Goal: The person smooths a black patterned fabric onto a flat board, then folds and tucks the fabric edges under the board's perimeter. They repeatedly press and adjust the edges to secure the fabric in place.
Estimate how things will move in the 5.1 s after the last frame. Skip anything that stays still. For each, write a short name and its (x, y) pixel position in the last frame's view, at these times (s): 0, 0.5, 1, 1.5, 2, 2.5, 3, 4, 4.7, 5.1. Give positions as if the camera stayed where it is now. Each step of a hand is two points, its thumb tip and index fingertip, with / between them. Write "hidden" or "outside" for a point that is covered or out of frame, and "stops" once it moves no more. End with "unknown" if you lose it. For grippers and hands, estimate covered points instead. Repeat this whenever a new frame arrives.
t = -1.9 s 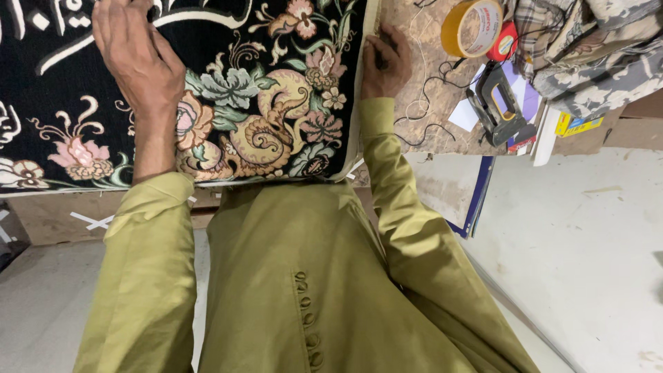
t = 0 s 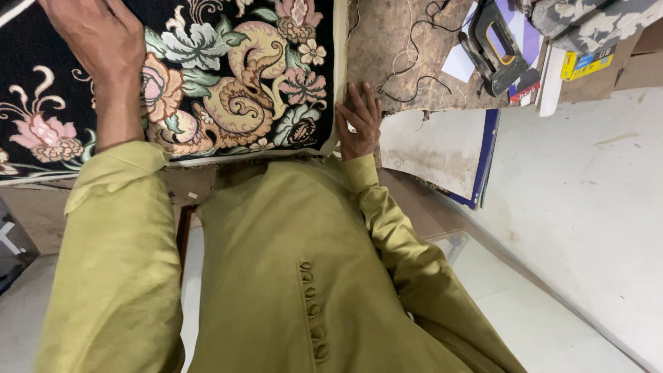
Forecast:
black floral fabric with white calligraphy: (186, 73) (186, 76) (170, 76) (168, 76) (153, 70) (133, 42) (134, 23) (115, 0) outside outside
right hand: (337, 112)/(336, 105) (338, 122)/(335, 115) (321, 131)/(329, 115) (222, 141)/(234, 81) (287, 135)/(321, 95) (285, 143)/(311, 104) (253, 139)/(267, 98) (259, 144)/(264, 110) (257, 147)/(266, 111) (255, 146)/(267, 103)

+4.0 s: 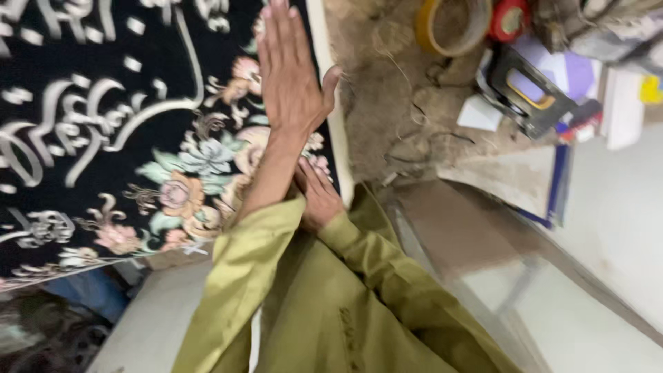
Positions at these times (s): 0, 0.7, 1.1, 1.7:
black floral fabric with white calligraphy: (155, 124) (151, 121) (125, 109) (116, 106)
left hand: (330, 68)/(284, 20) (335, 9)/outside outside unknown
right hand: (289, 203)/(290, 173) (286, 209)/(290, 176) (283, 209)/(288, 173) (282, 218)/(287, 181)

